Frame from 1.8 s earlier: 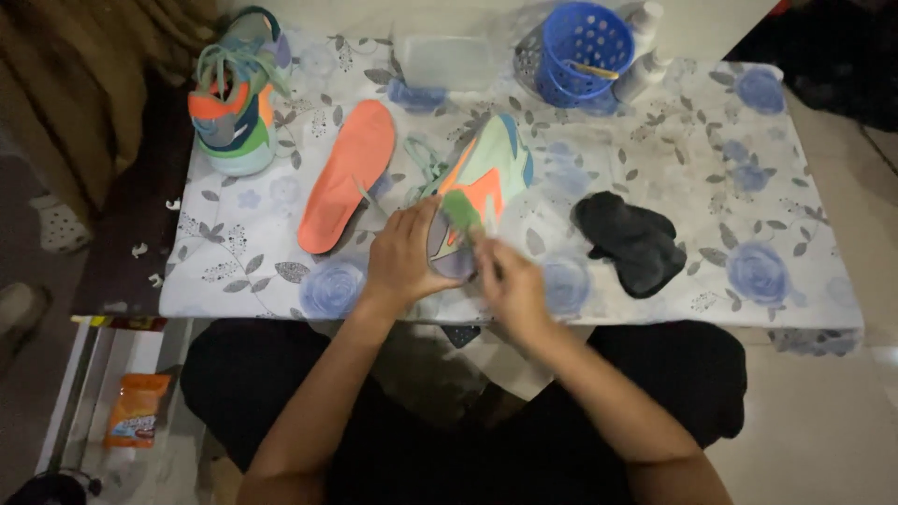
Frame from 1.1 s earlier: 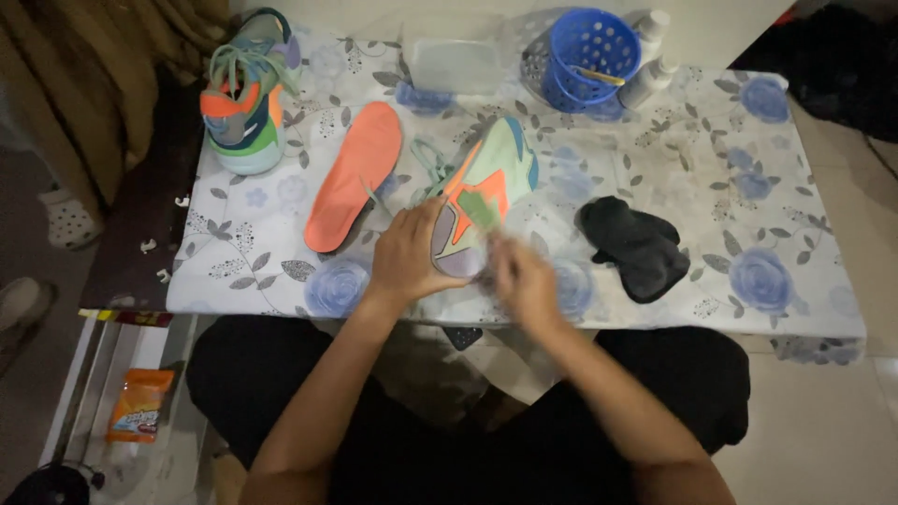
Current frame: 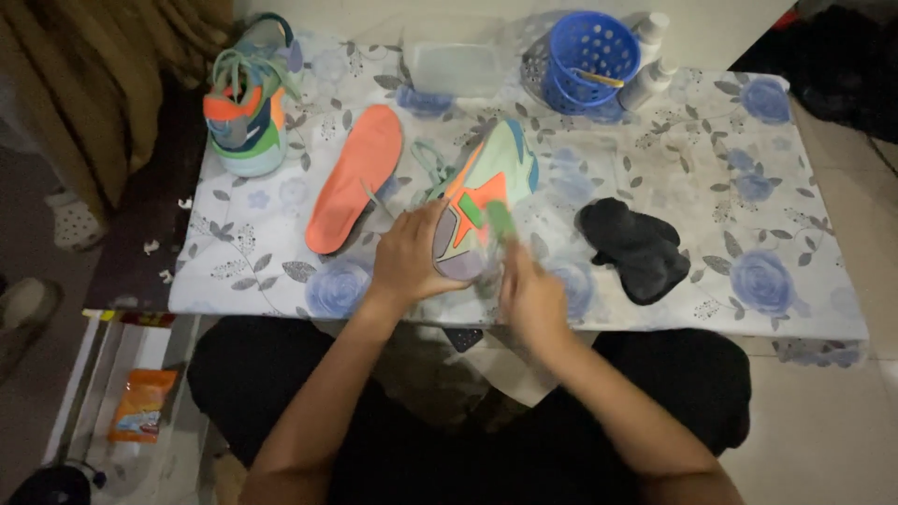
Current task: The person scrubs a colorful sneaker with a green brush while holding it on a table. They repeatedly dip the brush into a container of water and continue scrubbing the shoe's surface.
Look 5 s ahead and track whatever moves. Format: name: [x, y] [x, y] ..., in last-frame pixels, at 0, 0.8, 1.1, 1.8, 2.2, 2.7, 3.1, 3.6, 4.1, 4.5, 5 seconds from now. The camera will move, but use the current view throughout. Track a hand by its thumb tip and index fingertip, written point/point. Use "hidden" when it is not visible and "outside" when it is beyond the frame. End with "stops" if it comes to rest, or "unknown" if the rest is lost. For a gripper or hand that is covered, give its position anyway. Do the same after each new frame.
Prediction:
green scrub brush: [500, 222] [508, 198] [505, 228] [495, 241] [484, 251] [470, 243] [454, 232] [512, 184] [471, 217] [462, 238] [501, 202]
right hand: [505, 269]/[504, 248] [518, 239]/[515, 221] [514, 276]/[510, 251] [496, 311]/[499, 268] [488, 317]/[490, 273] [484, 302]/[478, 268] [471, 277]/[464, 269] [520, 219]/[517, 203] [482, 263]/[475, 255] [476, 279]/[469, 264] [512, 246]/[509, 229]

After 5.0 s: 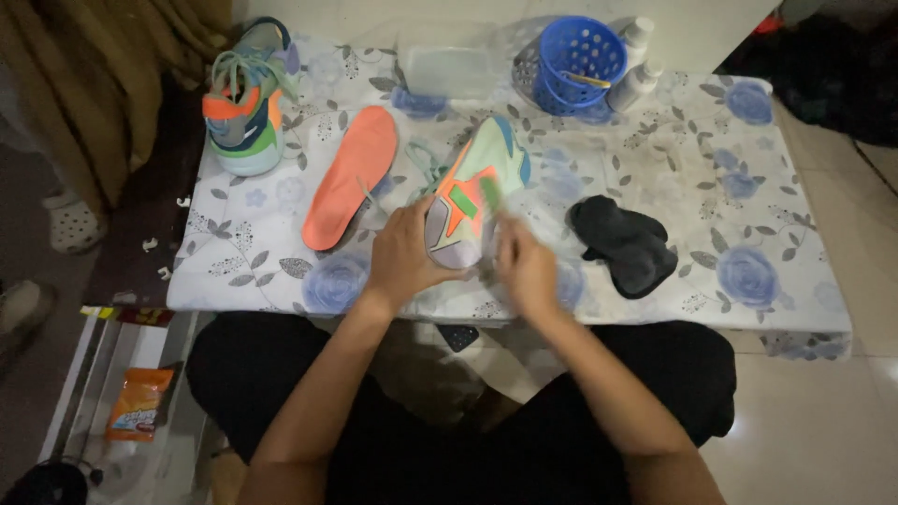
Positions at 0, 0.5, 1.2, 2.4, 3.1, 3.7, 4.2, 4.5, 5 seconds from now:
green scrub brush: [491, 195] [465, 202] [464, 209] [462, 235] [502, 226] [493, 171] [499, 169] [468, 197] [507, 179]
right hand: [503, 237]/[499, 222] [476, 250]/[470, 225] [477, 254]/[477, 244] [467, 275]/[468, 267] [502, 262]/[506, 250] [501, 205]/[499, 186] [500, 201]/[503, 181] [477, 237]/[474, 222] [510, 207]/[511, 193]

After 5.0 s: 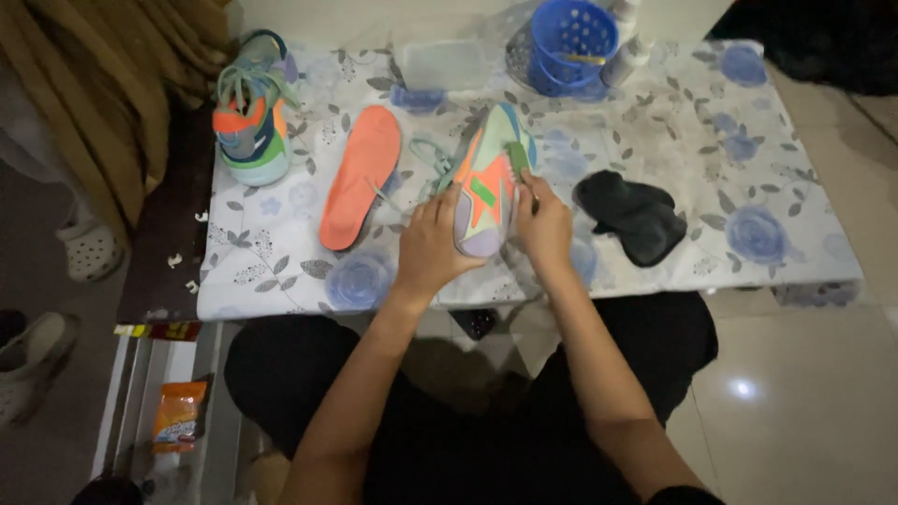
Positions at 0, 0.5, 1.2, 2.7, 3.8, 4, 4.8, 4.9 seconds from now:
green scrub brush: [518, 160] [484, 191] [510, 161] [515, 233] [520, 218] [509, 159] [495, 212] [485, 239]
right hand: [523, 186]/[522, 173] [496, 232]/[496, 226] [516, 192]/[512, 185] [524, 263]/[519, 246] [528, 249]/[522, 237] [516, 190]/[516, 169] [512, 239]/[504, 235] [501, 270]/[495, 253]

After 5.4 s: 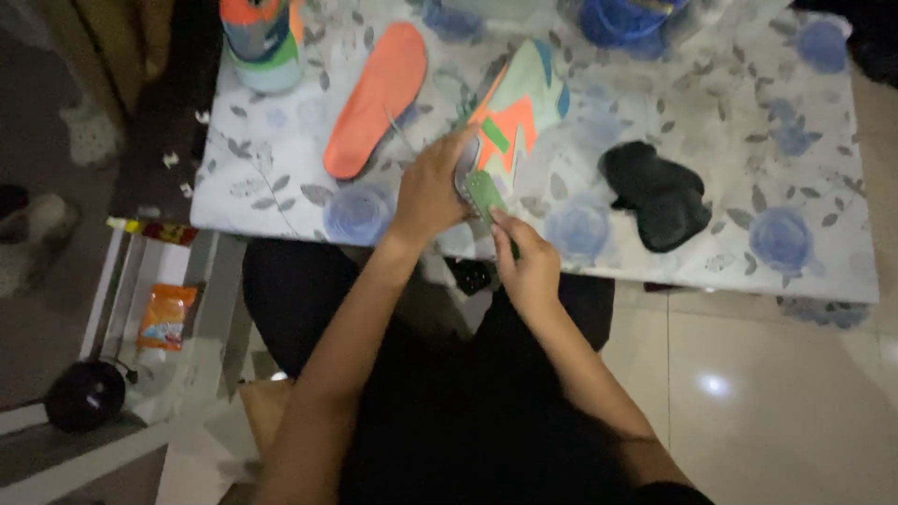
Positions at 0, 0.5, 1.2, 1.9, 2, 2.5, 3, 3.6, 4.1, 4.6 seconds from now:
mint and orange sneaker: [509, 125] [510, 121] [512, 114] [509, 109] [511, 115] [511, 110] [516, 110] stops
green scrub brush: [484, 195] [473, 194] [482, 113] [480, 188] [483, 174] [487, 166] [486, 168] [496, 102] [502, 128] [499, 172]
left hand: [492, 206]/[478, 124] [497, 203]/[471, 115] [503, 212]/[465, 125] [490, 186]/[462, 111] [495, 210]/[470, 121] [499, 205]/[462, 118] [494, 211]/[468, 118] [504, 206]/[476, 123] [501, 206]/[471, 117] [511, 203]/[474, 126]
right hand: [494, 223]/[489, 216] [483, 225]/[486, 228] [493, 149]/[493, 138] [487, 227]/[488, 212] [494, 214]/[495, 202] [497, 202]/[501, 205] [496, 202]/[499, 198] [504, 143]/[503, 139] [506, 161]/[507, 159] [506, 206]/[507, 206]

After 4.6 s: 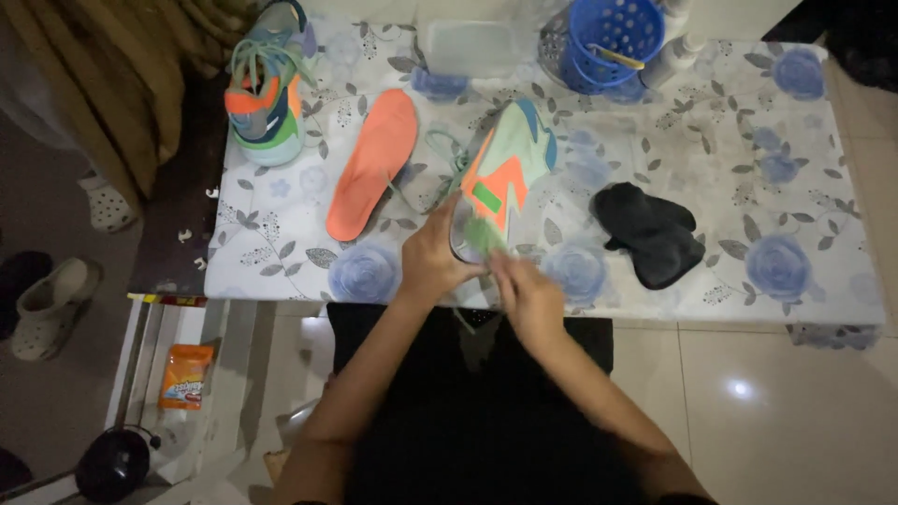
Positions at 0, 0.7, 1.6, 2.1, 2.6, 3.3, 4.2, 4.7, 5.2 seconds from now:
green scrub brush: [484, 237] [513, 179] [521, 187] [516, 207] [508, 224] [491, 189] [522, 230] [528, 241] [523, 239]
right hand: [493, 269]/[495, 269] [519, 207]/[518, 199] [522, 220]/[526, 213] [514, 236]/[517, 236] [513, 257]/[511, 244] [499, 222]/[495, 206] [530, 260]/[527, 245] [536, 268]/[534, 255] [531, 266]/[528, 252]

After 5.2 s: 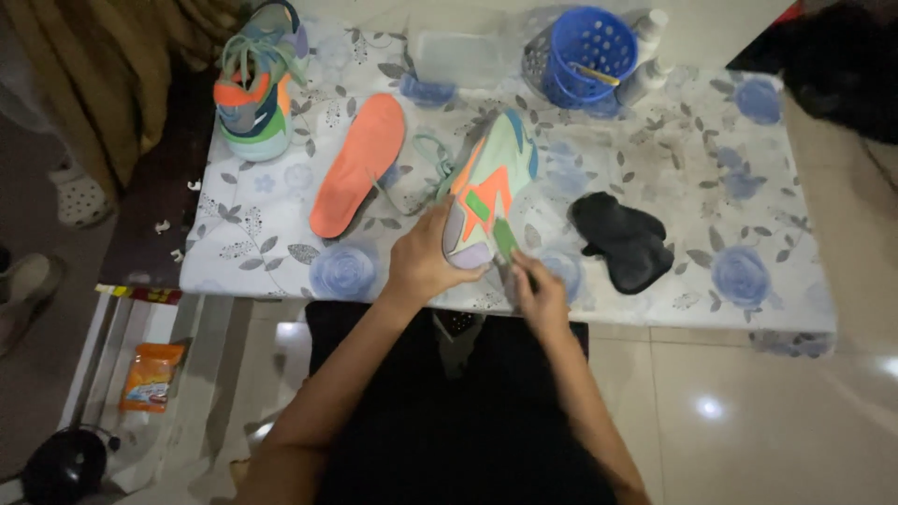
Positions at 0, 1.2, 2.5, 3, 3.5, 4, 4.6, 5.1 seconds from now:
green scrub brush: [505, 241] [479, 258] [504, 204] [497, 224] [492, 257] [487, 243] [507, 232] [507, 193]
right hand: [513, 268]/[510, 254] [484, 287]/[484, 270] [505, 233]/[507, 234] [496, 258]/[498, 250] [494, 282]/[492, 269] [488, 276]/[490, 276] [511, 259]/[509, 249] [507, 224]/[506, 211]

